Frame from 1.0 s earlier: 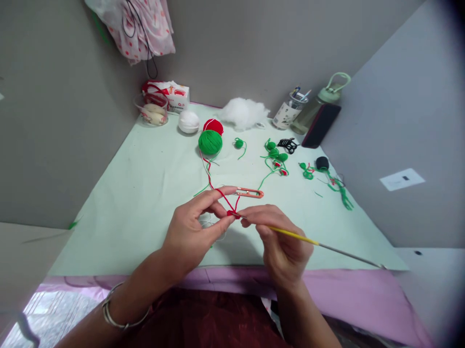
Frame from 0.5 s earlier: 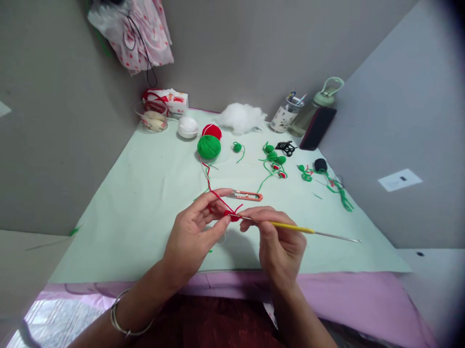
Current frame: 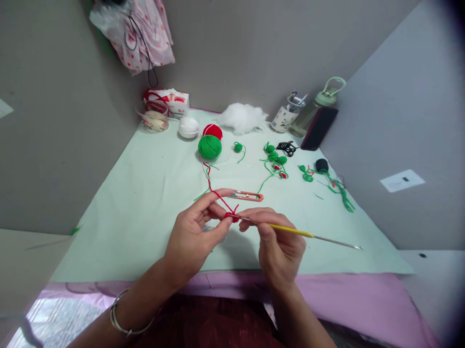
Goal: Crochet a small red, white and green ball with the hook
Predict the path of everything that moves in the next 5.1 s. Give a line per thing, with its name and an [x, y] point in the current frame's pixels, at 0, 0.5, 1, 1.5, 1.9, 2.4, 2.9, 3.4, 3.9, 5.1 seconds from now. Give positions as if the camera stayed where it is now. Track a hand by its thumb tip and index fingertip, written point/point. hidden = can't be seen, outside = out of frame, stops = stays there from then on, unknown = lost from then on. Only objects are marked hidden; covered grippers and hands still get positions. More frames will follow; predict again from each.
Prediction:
yellow-handled crochet hook: [299, 233] [300, 236] [299, 239] [295, 247] [291, 226] [298, 227] [302, 235] [281, 213] [293, 224] [295, 221]
small red crochet piece: [233, 217] [232, 220] [230, 220] [227, 222] [234, 215] [231, 216] [238, 218] [236, 223] [244, 221] [242, 222]
left hand: [233, 219]/[232, 193] [234, 222]/[235, 195] [233, 220]/[235, 196] [230, 224]/[234, 195] [236, 216]/[231, 195] [234, 212]/[233, 194] [248, 219]/[238, 186] [246, 224]/[249, 201] [247, 216]/[240, 189] [248, 219]/[244, 196]
right hand: [260, 223]/[250, 221] [258, 224]/[248, 224] [255, 227]/[245, 228] [249, 229]/[237, 229] [259, 217]/[249, 215] [269, 218]/[260, 217] [260, 222]/[253, 221] [277, 208]/[268, 213] [259, 216]/[252, 213] [260, 211]/[252, 210]

